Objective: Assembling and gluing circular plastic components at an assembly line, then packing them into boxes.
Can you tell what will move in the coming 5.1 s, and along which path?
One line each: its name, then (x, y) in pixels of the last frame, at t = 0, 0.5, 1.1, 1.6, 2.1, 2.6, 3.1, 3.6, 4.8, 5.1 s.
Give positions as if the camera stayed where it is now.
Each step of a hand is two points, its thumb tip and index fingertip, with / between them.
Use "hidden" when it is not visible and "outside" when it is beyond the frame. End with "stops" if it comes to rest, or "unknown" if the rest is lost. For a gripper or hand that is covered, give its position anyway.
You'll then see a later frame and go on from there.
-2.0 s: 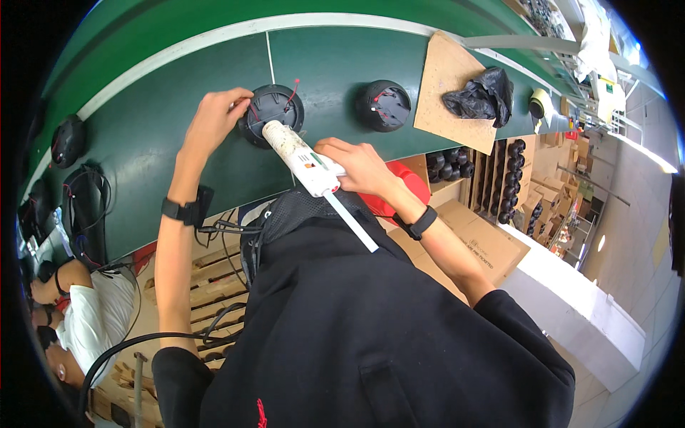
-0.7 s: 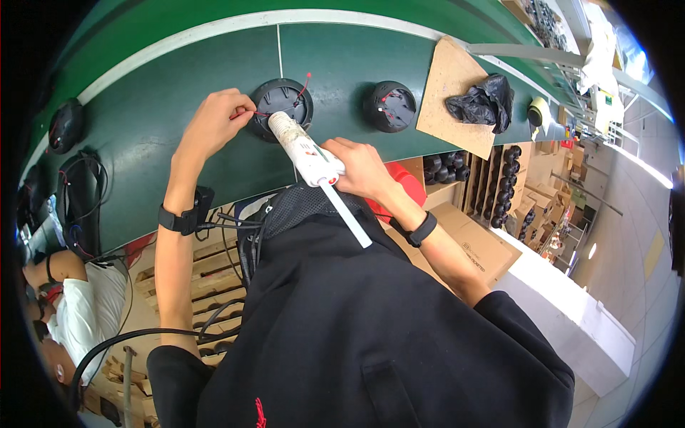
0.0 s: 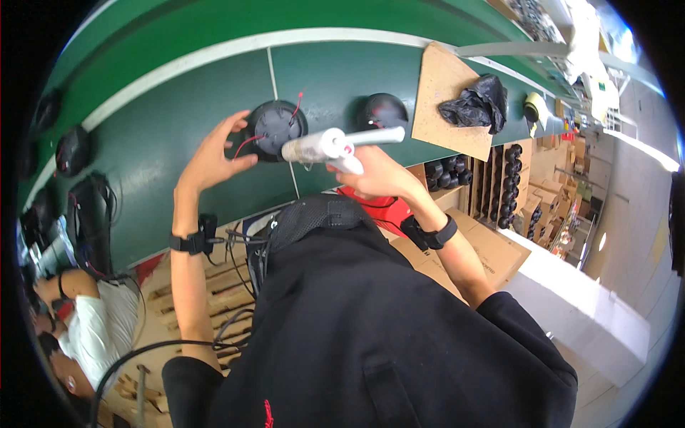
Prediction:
white hot glue gun: (323, 148) (442, 118) (421, 94) (429, 104) stops
round black housing with red wires: (275, 131) (278, 131) (273, 169) (275, 278) (287, 368) outside hidden outside hidden hidden
round black housing with red wires: (382, 114) (382, 114) (382, 114) (374, 118) (352, 122) outside hidden hidden hidden hidden
left hand: (251, 159)/(248, 117) (263, 173)/(243, 114) (297, 185)/(239, 176) (300, 269)/(251, 296) (305, 353)/(273, 378) outside unknown
right hand: (344, 177)/(331, 164) (432, 133)/(435, 120) (418, 116)/(422, 94) (372, 121)/(378, 81) (346, 123)/(352, 78) outside unknown

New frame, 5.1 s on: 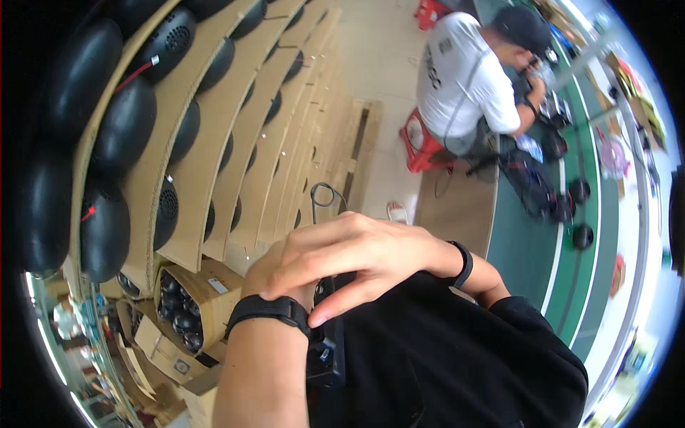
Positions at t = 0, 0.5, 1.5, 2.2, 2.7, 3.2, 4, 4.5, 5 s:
left hand: outside (515, 267)/(512, 269) (527, 400)/(530, 401) outside outside outside outside outside outside
right hand: (317, 321)/(279, 290) (379, 312)/(382, 272) (482, 353)/(473, 342) (450, 372)/(452, 367) (447, 369)/(452, 367) (437, 350)/(447, 350) (443, 389)/(428, 374) (435, 427)/(431, 415) (461, 380)/(449, 381)

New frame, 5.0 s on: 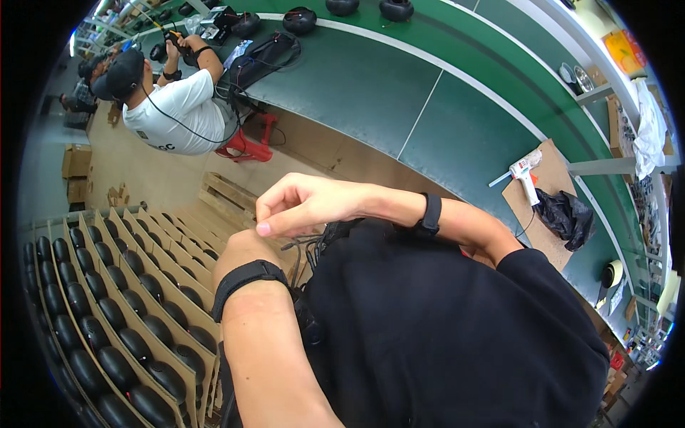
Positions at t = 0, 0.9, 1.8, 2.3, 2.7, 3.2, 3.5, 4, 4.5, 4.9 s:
white hot glue gun: (524, 169) (524, 169) (523, 170) (545, 174) (532, 172) (512, 123) (500, 119) (484, 110) (475, 99) (469, 98)
round black housing with red wires: (396, 9) (396, 9) (396, 9) (396, 9) (418, 29) (437, 111) (427, 107) (434, 122) (438, 122) (438, 116)
left hand: outside (407, 243)/(403, 238) (350, 132)/(346, 133) (410, 46)/(418, 25) (426, 37)/(421, 14) (433, 91)/(437, 101) (414, 86)/(422, 78) (440, 112)/(447, 108) (428, 115)/(417, 109) (441, 103)/(436, 101)
right hand: (261, 233)/(276, 242) (331, 185)/(313, 149) (509, 189)/(522, 179) (519, 199)/(524, 199) (512, 204)/(511, 207) (499, 158)/(495, 161) (487, 165)/(485, 159) (474, 156)/(475, 151) (465, 151)/(469, 145) (462, 148)/(466, 143)

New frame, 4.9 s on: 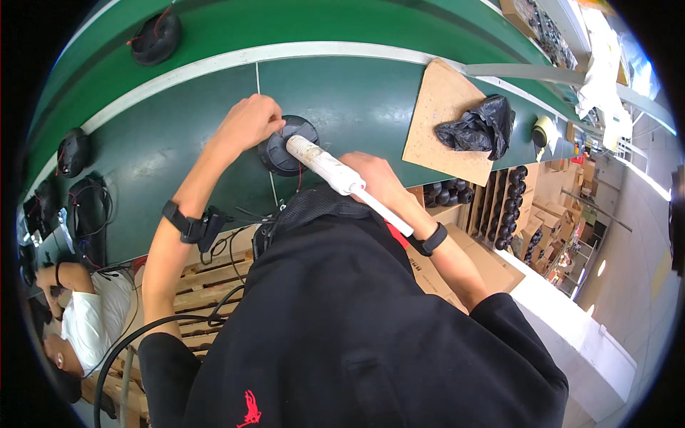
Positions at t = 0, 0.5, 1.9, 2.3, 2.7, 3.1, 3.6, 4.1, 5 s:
white hot glue gun: (327, 167) (314, 172) (338, 175) (332, 181) (337, 178) (317, 183) (319, 181) (321, 179) (327, 177)
round black housing with red wires: (288, 146) (289, 145) (289, 146) (274, 137) (284, 152) stops
left hand: (281, 124)/(274, 123) (289, 116)/(282, 116) (293, 128)/(299, 116) (251, 149)/(245, 135) (279, 136)/(272, 129) (286, 123)/(283, 128) (281, 125)/(279, 128) (269, 137)/(271, 138) (265, 169)/(273, 161)
right hand: (342, 185)/(342, 168) (331, 186)/(330, 168) (352, 192)/(343, 170) (349, 200)/(342, 174) (351, 195)/(350, 175) (334, 195)/(333, 176) (334, 193)/(335, 177) (337, 190)/(336, 175) (340, 193)/(338, 173)

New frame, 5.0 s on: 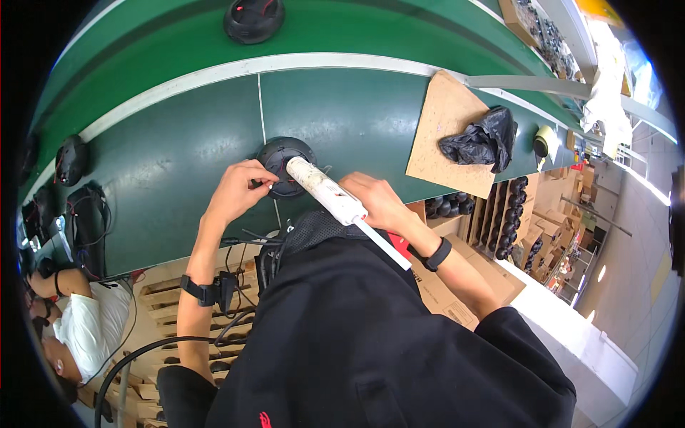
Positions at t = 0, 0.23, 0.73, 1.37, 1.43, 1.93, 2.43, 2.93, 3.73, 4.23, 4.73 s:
white hot glue gun: (329, 193) (328, 191) (360, 181) (446, 186) (443, 185) (401, 180) (334, 206) (313, 217) (310, 215) (312, 213) (317, 211)
round black housing with red wires: (287, 167) (286, 167) (284, 164) (364, 134) stops
round black housing with red wires: (254, 18) (254, 18) (254, 18) (289, 12) (285, 14) (273, 156) (285, 186) stops
left hand: (266, 185)/(274, 177) (266, 186)/(273, 169) (268, 197)/(266, 139) (288, 27)/outside (289, 30)/outside (256, 186)/(276, 125) (272, 205)/(282, 189) (267, 162)/(266, 156) (267, 162)/(266, 157) (257, 182)/(261, 174) (264, 199)/(265, 166)
right hand: (343, 211)/(341, 190) (343, 209)/(340, 189) (372, 201)/(374, 189) (424, 207)/(430, 190) (420, 205)/(425, 189) (392, 212)/(390, 193) (354, 225)/(346, 201) (345, 225)/(333, 205) (338, 224)/(334, 209) (342, 225)/(335, 209) (340, 226)/(329, 203)

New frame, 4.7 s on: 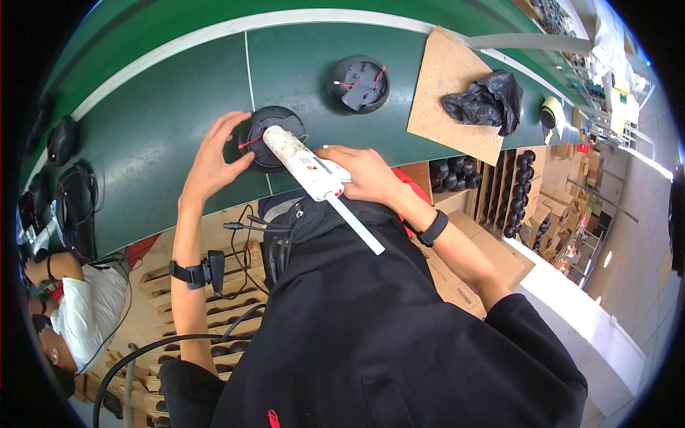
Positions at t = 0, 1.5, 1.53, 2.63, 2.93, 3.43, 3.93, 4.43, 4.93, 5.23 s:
white hot glue gun: (307, 166) (346, 183) (347, 185) (332, 184) (333, 184) (333, 185) (339, 181) (347, 166) (425, 91) (398, 61)
round black housing with red wires: (272, 138) (295, 144) (295, 144) (295, 148) (295, 148) (296, 147) (296, 148) (296, 147) (300, 147) (243, 182)
left hand: (249, 154)/(249, 118) (269, 175)/(255, 146) (265, 176)/(254, 152) (306, 112)/(306, 112) (298, 114)/(297, 115) (273, 138)/(273, 137) (272, 140)/(273, 137) (265, 123)/(266, 103) (297, 184)/(276, 119) (259, 205)/(206, 179)
right hand: (334, 182)/(321, 157) (374, 198)/(360, 172) (376, 199)/(361, 174) (373, 199)/(355, 176) (372, 198)/(357, 177) (373, 199)/(363, 181) (372, 197)/(361, 178) (378, 190)/(365, 173) (431, 111)/(435, 93) (403, 88)/(408, 64)

